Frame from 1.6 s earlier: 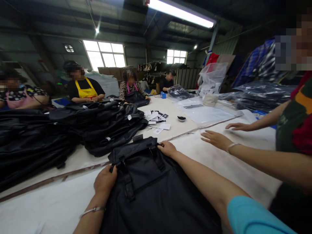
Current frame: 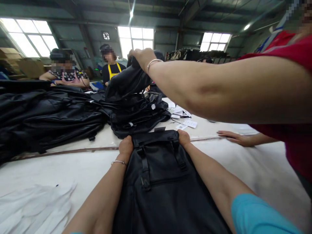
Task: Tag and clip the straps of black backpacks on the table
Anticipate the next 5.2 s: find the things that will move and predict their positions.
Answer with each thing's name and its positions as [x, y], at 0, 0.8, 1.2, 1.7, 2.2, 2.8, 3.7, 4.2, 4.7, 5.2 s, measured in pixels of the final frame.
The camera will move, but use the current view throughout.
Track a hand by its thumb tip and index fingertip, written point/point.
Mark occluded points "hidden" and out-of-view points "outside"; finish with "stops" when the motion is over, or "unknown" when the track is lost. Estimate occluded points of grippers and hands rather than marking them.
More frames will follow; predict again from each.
black backpack with two buckle straps: [165, 187] [165, 186] [168, 197] [167, 210] outside outside outside outside [161, 221] [161, 210]
left hand: [128, 141]/[131, 141] [131, 142]/[132, 141] [129, 151]/[131, 150] [132, 187]/[133, 176] outside outside outside unknown
right hand: [178, 134]/[177, 135] [178, 136]/[176, 134] [186, 142]/[181, 137] [158, 220]/[148, 196] outside outside unknown

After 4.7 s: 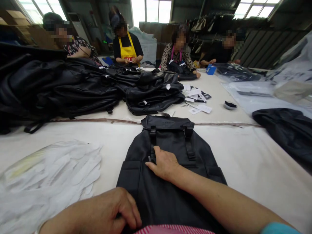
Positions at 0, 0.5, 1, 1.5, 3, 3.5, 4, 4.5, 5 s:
black backpack with two buckle straps: [171, 175] [171, 169] [172, 167] [172, 167] [174, 180] [173, 175] [172, 171] [171, 171] [174, 173]
right hand: [148, 163]/[155, 150] [157, 163]/[152, 154] [156, 153]/[153, 154] [148, 177]/[154, 190] outside [191, 161]/[194, 153] [190, 153]/[191, 152] [190, 155]/[191, 155] [207, 198]/[206, 196]

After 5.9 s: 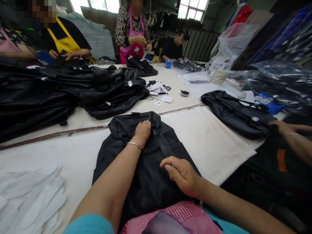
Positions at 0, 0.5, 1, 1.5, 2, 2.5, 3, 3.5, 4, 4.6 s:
left hand: [148, 127]/[152, 124] [144, 122]/[147, 120] [144, 122]/[146, 118] [144, 123]/[147, 118] [152, 128]/[153, 128] [154, 134]/[155, 138] [153, 136]/[155, 140] [157, 129]/[155, 137] stops
right hand: [167, 168]/[161, 169] [167, 143]/[165, 144] [158, 132]/[156, 129] [157, 135]/[157, 137] unknown

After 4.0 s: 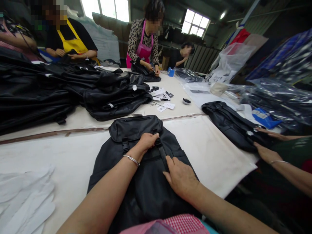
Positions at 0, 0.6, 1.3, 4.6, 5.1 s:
black backpack with two buckle straps: [144, 172] [142, 171] [145, 173] [144, 148] [144, 151]
left hand: [159, 134]/[156, 142] [159, 134]/[157, 142] [160, 135]/[158, 144] [154, 140]/[156, 143] [153, 141]/[152, 142]
right hand: [166, 170]/[166, 156] [174, 164]/[171, 164] [181, 181]/[179, 186] unknown

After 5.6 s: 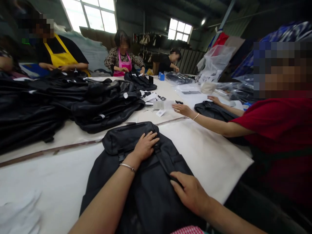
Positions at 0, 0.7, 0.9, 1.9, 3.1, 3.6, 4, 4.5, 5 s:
black backpack with two buckle straps: [142, 182] [139, 182] [139, 183] [138, 181] [140, 176] [142, 178] [142, 177] [138, 161] [141, 173]
left hand: [150, 148]/[160, 139] [152, 143]/[158, 139] [151, 140]/[156, 138] [151, 135]/[151, 131] [147, 143]/[154, 138] [150, 142]/[153, 139] [150, 141]/[154, 141] [151, 143]/[154, 141] [150, 145]/[158, 140]
right hand: [174, 182]/[169, 175] [176, 173]/[173, 167] [173, 181]/[170, 172] [169, 159]/[163, 159] [156, 144]/[153, 143] [155, 144]/[152, 143] [157, 143]/[155, 143] [152, 141]/[159, 147] [158, 143]/[161, 144]

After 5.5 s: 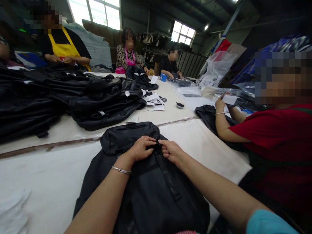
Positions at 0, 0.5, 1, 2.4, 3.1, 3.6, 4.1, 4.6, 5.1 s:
black backpack with two buckle straps: [140, 179] [140, 181] [140, 181] [138, 184] [139, 187] [143, 194] [145, 197] [153, 215] [157, 218]
left hand: [152, 149]/[158, 145] [154, 151]/[159, 147] [154, 149]/[159, 148] [155, 151]/[159, 150] [150, 150]/[159, 148] [110, 167]/[110, 160] outside/[148, 215] outside outside
right hand: [159, 141]/[164, 144] [159, 139]/[163, 143] [161, 143]/[163, 147] [174, 185]/[168, 171] [181, 204]/[172, 192] [151, 166]/[151, 148] [168, 199]/[161, 175] outside/[177, 214] outside

